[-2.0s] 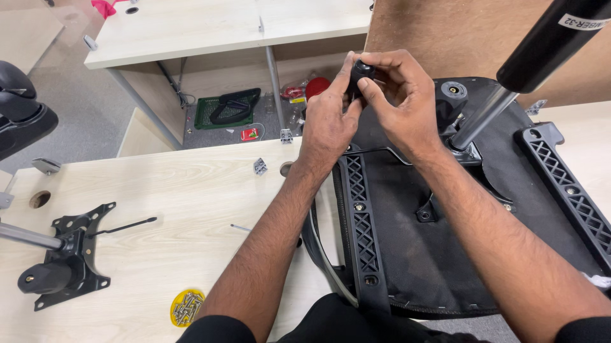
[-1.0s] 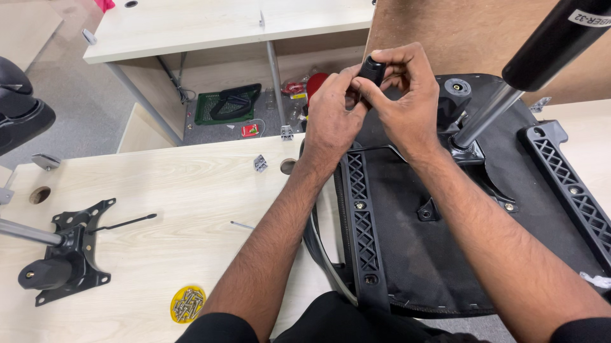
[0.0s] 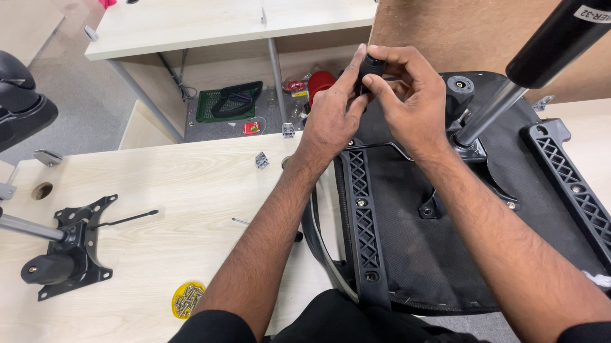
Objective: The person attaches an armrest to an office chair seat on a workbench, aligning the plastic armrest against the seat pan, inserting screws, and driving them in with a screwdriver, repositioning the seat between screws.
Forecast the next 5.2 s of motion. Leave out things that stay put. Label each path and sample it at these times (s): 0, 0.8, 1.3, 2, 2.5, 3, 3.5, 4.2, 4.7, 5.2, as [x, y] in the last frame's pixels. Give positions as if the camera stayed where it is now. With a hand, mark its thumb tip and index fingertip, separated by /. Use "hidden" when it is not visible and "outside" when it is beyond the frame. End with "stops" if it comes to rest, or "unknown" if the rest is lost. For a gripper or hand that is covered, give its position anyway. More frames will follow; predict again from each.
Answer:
right hand: [369, 80]/[373, 56] [360, 82]/[372, 58] [358, 84]/[368, 59] [368, 84]/[376, 51] [368, 81]/[382, 44] [368, 79]/[381, 47] [368, 72]/[371, 45] [363, 72]/[380, 46] [366, 84]/[372, 55] [376, 81]/[384, 55]

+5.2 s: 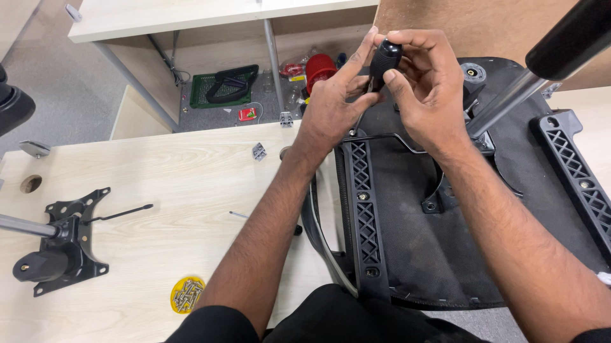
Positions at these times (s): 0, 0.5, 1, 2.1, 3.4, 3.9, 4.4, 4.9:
left hand: [383, 99]/[368, 33] [382, 99]/[373, 32] [383, 100]/[373, 39] [381, 101]/[383, 71] [382, 94]/[381, 82] [377, 92]/[380, 75] stops
right hand: [384, 74]/[395, 46] [392, 74]/[402, 45] [392, 75]/[399, 48] [375, 68]/[402, 46] [375, 71]/[382, 32] [375, 65]/[390, 30] [374, 66]/[396, 38] [385, 72]/[394, 30]

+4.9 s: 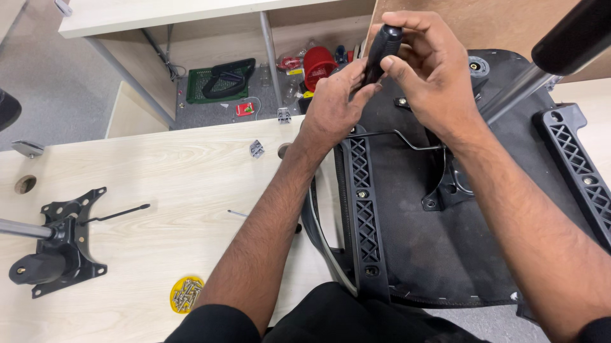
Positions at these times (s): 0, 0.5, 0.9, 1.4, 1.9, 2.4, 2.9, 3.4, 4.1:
left hand: [378, 87]/[379, 63] [379, 85]/[381, 64] [383, 89]/[379, 71] [382, 89]/[382, 68] [380, 89]/[383, 67] [379, 90]/[383, 73] [384, 95]/[384, 78] [389, 99]/[375, 77] [385, 96]/[374, 80]
right hand: [385, 64]/[394, 20] [377, 60]/[400, 21] [375, 54]/[393, 23] [380, 57]/[400, 22] [389, 59]/[400, 25] [385, 60]/[401, 27] stops

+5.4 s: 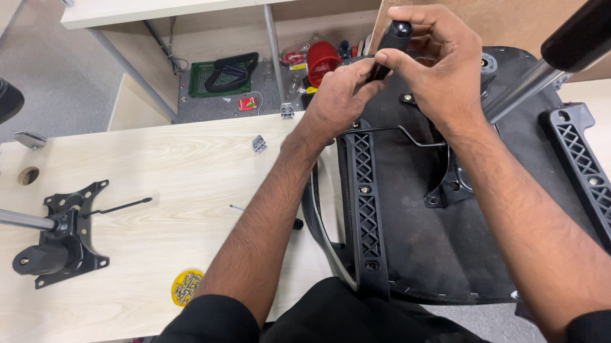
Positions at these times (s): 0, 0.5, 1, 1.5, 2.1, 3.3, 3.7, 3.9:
large black-handled screwdriver: [386, 57] [389, 57] [387, 63] [382, 58] [378, 57] [470, 87] [459, 83] [443, 62]
left hand: [385, 85]/[386, 74] [388, 86]/[384, 66] [379, 91]/[382, 69] [375, 88]/[377, 80] [372, 89]/[371, 86] [361, 159]/[362, 167] stops
right hand: [383, 53]/[396, 17] [390, 61]/[405, 17] [382, 64]/[412, 31] [382, 58]/[400, 19] [377, 58]/[387, 18] [483, 63]/[513, 33] [486, 49]/[508, 34] [469, 40]/[483, 26]

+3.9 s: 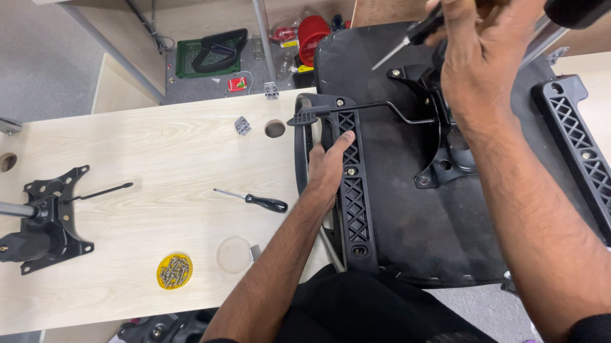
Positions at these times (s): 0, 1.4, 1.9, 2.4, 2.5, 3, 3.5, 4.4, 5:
large black-handled screwdriver: [428, 25] [377, 28] [375, 31] [362, 29] [365, 30] [370, 31] [367, 33] [363, 34] [362, 37]
right hand: outside [369, 28]/outside [360, 37]/outside [364, 25]/outside [355, 24]/outside [363, 13]/outside [365, 20]/outside [363, 21]/outside [369, 26]/outside

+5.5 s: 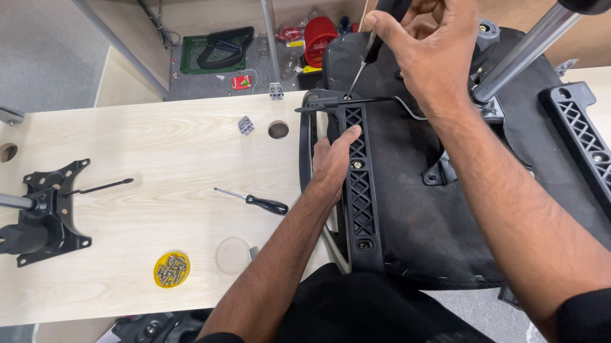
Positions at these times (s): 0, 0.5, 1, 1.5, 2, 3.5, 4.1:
large black-handled screwdriver: [378, 34] [395, 44] [502, 215] outside outside [404, 191] [409, 151]
black office chair seat with gas lift: [463, 157] [463, 157] [473, 160] [477, 173] [475, 176] [483, 193] [481, 192]
black plastic lattice armrest: [355, 176] [356, 178] [359, 173] [357, 174] [351, 177] [360, 202] [359, 196]
left hand: [355, 131]/[355, 142] [357, 130]/[355, 140] [362, 124]/[352, 138] [361, 128]/[335, 134] [359, 129]/[334, 135] [388, 239]/[339, 207] [385, 229]/[341, 191]
right hand: [380, 25]/[402, 12] [413, 39]/[433, 35] [478, 179]/[476, 196] [419, 325]/[425, 320] [437, 277]/[390, 300] [385, 182]/[375, 149] [393, 144]/[409, 134]

